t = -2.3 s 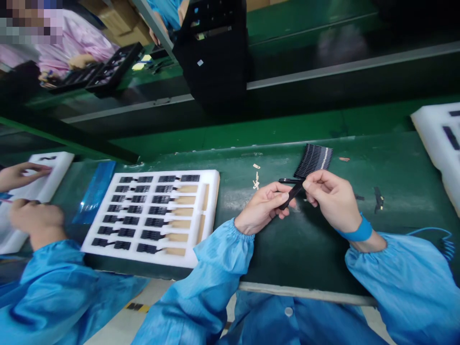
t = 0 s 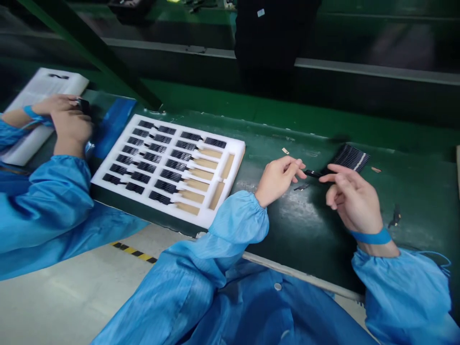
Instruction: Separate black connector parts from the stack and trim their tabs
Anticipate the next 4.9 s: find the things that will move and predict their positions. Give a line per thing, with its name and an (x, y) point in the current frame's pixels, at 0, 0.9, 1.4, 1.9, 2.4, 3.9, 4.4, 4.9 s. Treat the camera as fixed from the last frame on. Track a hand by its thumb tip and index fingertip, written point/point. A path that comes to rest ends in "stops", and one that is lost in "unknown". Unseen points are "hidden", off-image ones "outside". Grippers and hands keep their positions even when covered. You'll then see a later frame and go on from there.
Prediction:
beige backing strip: hidden (320, 193) (327, 179) (318, 166) (319, 189) hidden hidden hidden
small flex piece with orange tab: hidden hidden hidden hidden (314, 194) (319, 179) (315, 184) (313, 187)
left hand: (301, 159)/(303, 169) (312, 172)/(311, 174) (324, 186)/(316, 183) (318, 174)/(305, 176) (308, 193)/(303, 190) (283, 160)/(282, 158) (313, 181)/(317, 178) (310, 185)/(309, 186)
right hand: (340, 172)/(333, 168) (322, 179)/(320, 181) (322, 181)/(323, 181) (317, 185)/(317, 187) (329, 186)/(326, 180) (318, 185)/(322, 186) (322, 186)/(319, 190) (320, 187)/(315, 187)

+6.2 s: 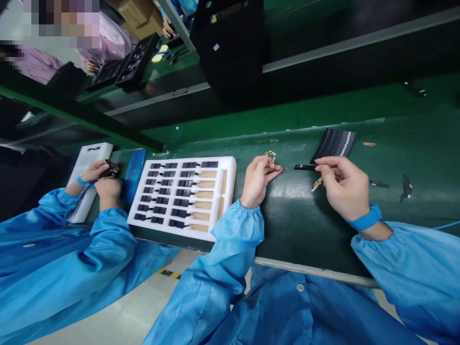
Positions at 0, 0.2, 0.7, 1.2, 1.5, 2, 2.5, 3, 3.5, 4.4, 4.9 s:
beige backing strip: (317, 184) (317, 185) (301, 205) stops
small flex piece with orange tab: (272, 155) (289, 158) (287, 159) (274, 153) (278, 153) hidden hidden hidden hidden hidden hidden
left hand: (272, 157)/(274, 163) (285, 159)/(282, 165) (288, 161)/(288, 168) (274, 153)/(276, 161) (279, 155)/(279, 162) (305, 180)/(301, 173) (305, 171)/(303, 169) (302, 173)/(302, 170) (302, 178)/(308, 173) stops
right hand: (323, 168)/(317, 163) (317, 170)/(311, 170) (293, 197)/(290, 198) (290, 215)/(284, 216) (314, 184)/(326, 198) (306, 177)/(313, 185) (324, 163)/(327, 167) (314, 173)/(320, 175) (311, 178)/(318, 179) stops

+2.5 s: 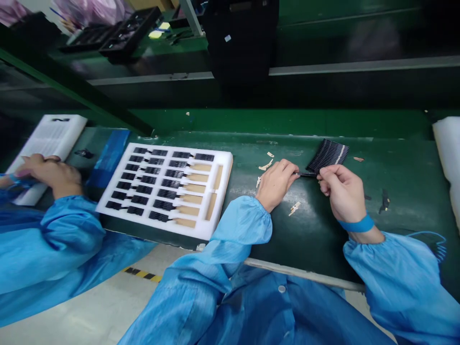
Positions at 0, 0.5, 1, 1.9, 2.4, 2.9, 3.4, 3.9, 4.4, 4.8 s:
black flat connector part: (308, 174) (304, 173) (303, 178) (303, 178) (303, 178) (304, 177) (304, 179) (295, 172) (301, 178) (303, 178)
left hand: (300, 175)/(298, 173) (298, 177)/(297, 175) (298, 182)/(304, 177) (298, 183)/(303, 176) (298, 182)/(303, 177) (299, 183)/(304, 177) (307, 185)/(302, 181) (298, 177)/(299, 171) (300, 187)/(303, 181) (301, 188)/(304, 181)
right hand: (320, 170)/(322, 174) (309, 178)/(314, 181) (306, 183)/(312, 185) (305, 182)/(311, 184) (306, 182)/(312, 184) (307, 182)/(312, 185) (308, 182)/(312, 186) (315, 176)/(314, 171) (310, 181)/(311, 184) (312, 181)/(312, 185)

